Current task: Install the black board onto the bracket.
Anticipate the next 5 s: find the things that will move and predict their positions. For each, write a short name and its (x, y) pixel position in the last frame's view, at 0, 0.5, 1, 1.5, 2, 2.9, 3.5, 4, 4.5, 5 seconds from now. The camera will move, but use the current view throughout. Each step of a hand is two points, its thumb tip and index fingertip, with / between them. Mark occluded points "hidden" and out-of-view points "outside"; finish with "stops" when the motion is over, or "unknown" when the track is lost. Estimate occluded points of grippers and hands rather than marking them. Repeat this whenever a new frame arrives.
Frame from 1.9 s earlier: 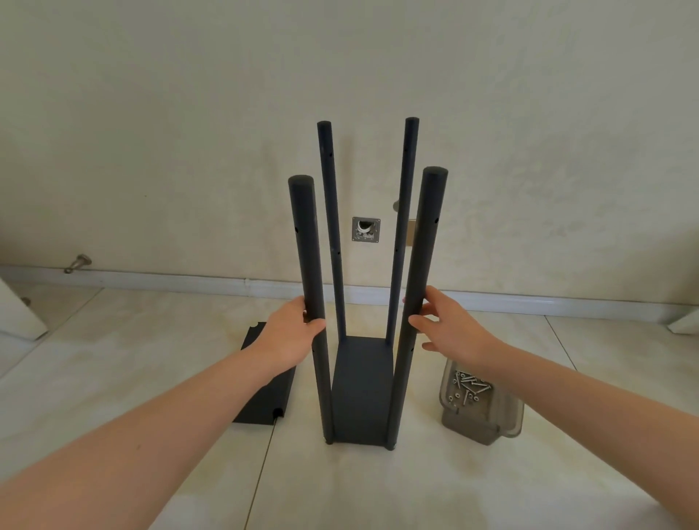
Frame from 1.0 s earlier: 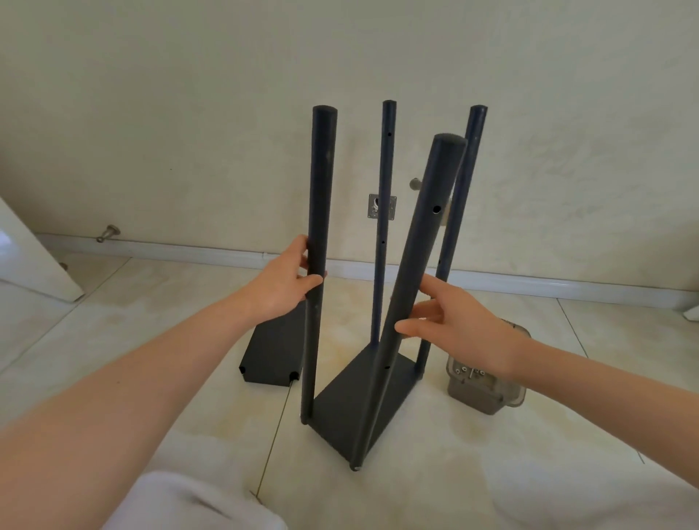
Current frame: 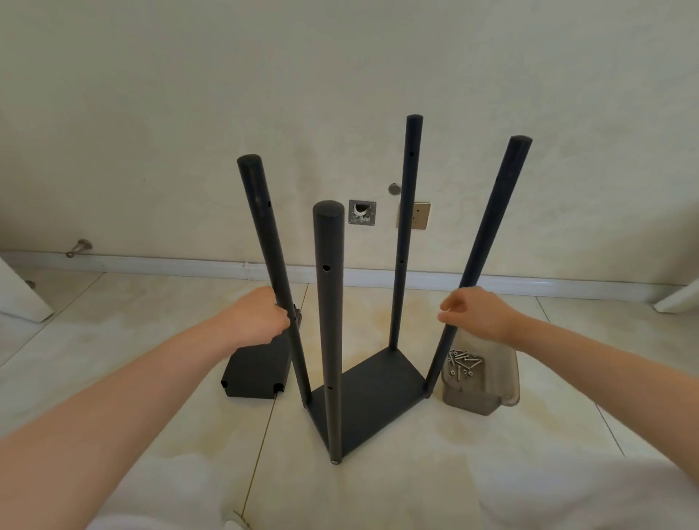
black four-post bracket frame: (368, 396) (368, 396) (366, 401) (368, 392) (376, 387) (373, 387) (373, 389) (374, 378) stops
left hand: (285, 321)/(280, 299) (348, 341)/(349, 310) (336, 289)/(331, 295) (321, 260)/(316, 262) (323, 248)/(319, 258) (313, 277)/(316, 281) (312, 299)/(308, 291) (282, 321)/(284, 312) (216, 367)/(223, 361) (213, 381)/(213, 373)
right hand: (437, 316)/(445, 317) (465, 282)/(478, 251) (470, 273)/(478, 257) (473, 283)/(488, 254) (480, 294)/(495, 263) (471, 298)/(481, 274) (479, 334)/(486, 331) (424, 381)/(425, 386) (305, 411)/(309, 415) (269, 401)/(283, 389)

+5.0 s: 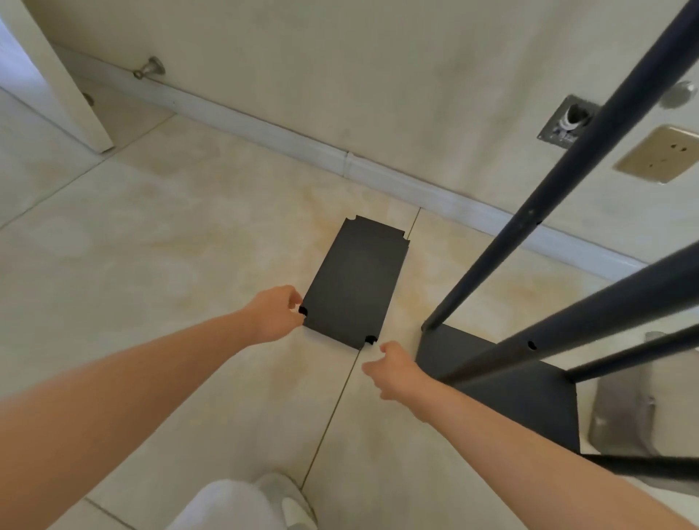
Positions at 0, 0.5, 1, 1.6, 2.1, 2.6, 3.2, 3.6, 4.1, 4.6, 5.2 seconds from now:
black notched board: (356, 281) (358, 278) (356, 269) (341, 214) (397, 68) hidden hidden hidden hidden outside outside
left hand: (300, 312)/(298, 298) (320, 319)/(310, 298) (319, 292)/(300, 281) (291, 269)/(290, 258) outside unknown
right hand: (366, 364)/(380, 347) (359, 345)/(364, 342) (364, 316)/(372, 319) (367, 275)/(396, 252) outside unknown

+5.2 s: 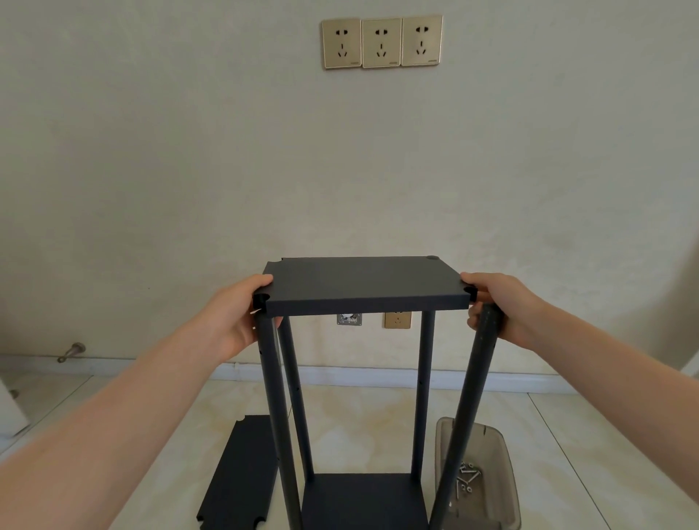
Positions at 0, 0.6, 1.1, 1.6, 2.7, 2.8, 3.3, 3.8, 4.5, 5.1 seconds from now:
black notched board: (364, 283) (370, 284) (364, 283) (368, 288) (367, 315) (366, 323) (366, 333) (369, 345) (366, 375) (365, 384)
left hand: (277, 280)/(279, 287) (284, 282)/(287, 293) (273, 279)/(279, 288) (284, 283)/(285, 297) (284, 309)/(287, 320) (287, 316)/(289, 328) (286, 324)/(287, 332) (291, 343)/(289, 348) (295, 374)/(291, 379) (295, 383)/(291, 391)
right hand: (458, 278)/(458, 290) (462, 273)/(463, 284) (456, 271)/(457, 285) (460, 281)/(461, 291) (464, 315)/(467, 321) (471, 327)/(466, 331) (483, 345)/(468, 344) (476, 347)/(467, 349) (470, 378)/(462, 383) (466, 386)/(460, 392)

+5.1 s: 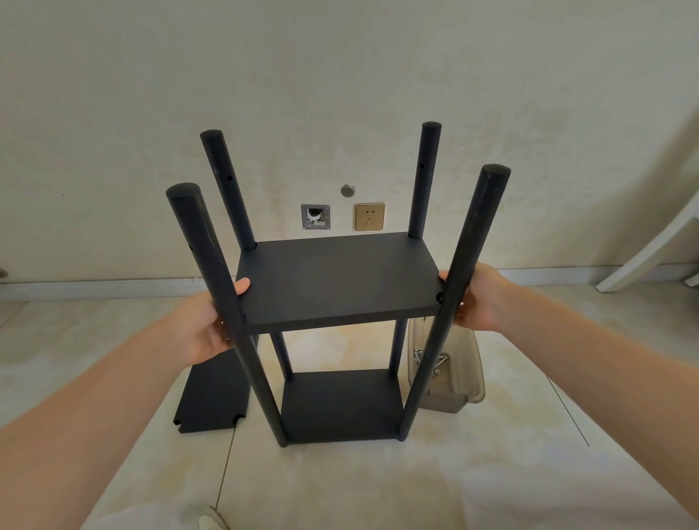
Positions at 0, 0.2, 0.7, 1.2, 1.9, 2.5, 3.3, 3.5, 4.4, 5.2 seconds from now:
black four-post bracket frame: (342, 404) (342, 404) (342, 404) (327, 406) (316, 408) (333, 417) (331, 422) (339, 411) (366, 423) (366, 424)
black notched board: (336, 280) (336, 279) (337, 287) (322, 292) (314, 288) (336, 287) (333, 285) (342, 276) (364, 286) (362, 316)
left hand: (253, 284)/(251, 294) (253, 284)/(253, 294) (252, 289)/(250, 298) (239, 323)/(247, 319) (237, 313)/(249, 310) (301, 331)/(304, 334) (253, 288)/(270, 294) (289, 302)/(293, 308) (336, 335)/(345, 335) (335, 365)/(343, 363)
right hand: (448, 274)/(442, 280) (449, 275)/(442, 280) (447, 281)/(437, 289) (444, 276)/(427, 273) (418, 304)/(416, 298) (359, 313)/(351, 311) (359, 331)/(352, 333) (388, 317)/(376, 318) (414, 303)/(417, 312) (406, 339)/(411, 349)

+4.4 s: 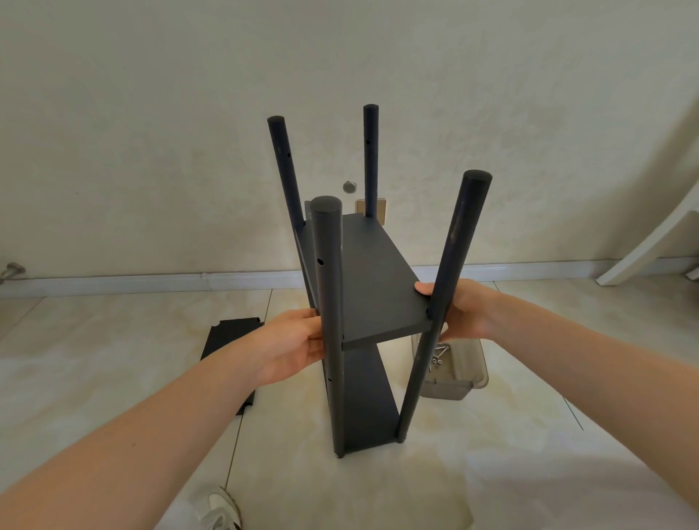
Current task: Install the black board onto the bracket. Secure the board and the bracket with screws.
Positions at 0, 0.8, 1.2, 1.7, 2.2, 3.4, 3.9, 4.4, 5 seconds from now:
black four-post bracket frame: (364, 399) (365, 405) (366, 406) (363, 409) (348, 405) (365, 397) stops
black notched board: (363, 275) (362, 304) (363, 306) (347, 313) (330, 314) (337, 307) stops
translucent plastic hardware box: (451, 361) (451, 361) (451, 361) (451, 361) (451, 361) (451, 346) (456, 385) (453, 440) (453, 440)
left hand: (336, 320)/(345, 320) (336, 350)/(344, 349) (335, 346)/(343, 347) (338, 349)/(342, 350) (361, 354)/(364, 360) (365, 357)/(367, 349) (365, 361)/(367, 354) (371, 362)/(371, 355) (371, 365)/(372, 358)
right hand: (411, 291)/(413, 300) (404, 326)/(408, 335) (403, 329)/(404, 340) (423, 312)/(413, 317) (399, 339)/(409, 343) (442, 397)/(436, 371) (428, 427)/(430, 418) (429, 479)/(427, 482) (429, 456)/(430, 445)

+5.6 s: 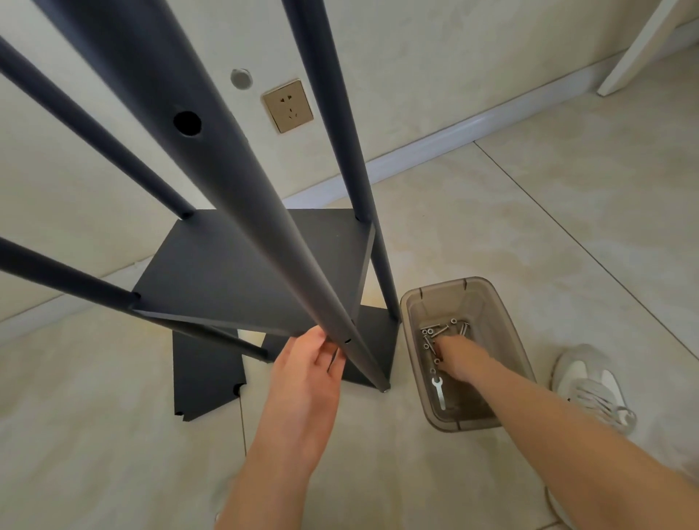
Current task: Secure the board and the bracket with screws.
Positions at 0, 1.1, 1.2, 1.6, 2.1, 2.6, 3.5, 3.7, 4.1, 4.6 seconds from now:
black notched board: (251, 270) (249, 271) (249, 271) (246, 271) (237, 273) (232, 278) stops
silver screw: hidden hidden hidden (389, 339) (374, 343) (364, 352) (355, 353) (353, 350) stops
left hand: (323, 329)/(336, 316) (322, 323)/(337, 312) (324, 323)/(339, 309) (327, 322)/(345, 312) (330, 320)/(351, 315) (321, 326)/(346, 321) (322, 321)/(347, 315) (320, 324)/(348, 315) (325, 322)/(352, 316) (323, 324)/(353, 319)
right hand: (446, 359)/(440, 351) (434, 347)/(434, 341) (427, 340)/(432, 339) (403, 341)/(394, 333) (389, 359)/(386, 355) (379, 365)/(376, 363) (367, 364)/(362, 362) (365, 360)/(359, 360) (357, 356)/(351, 356) (357, 353)/(353, 350)

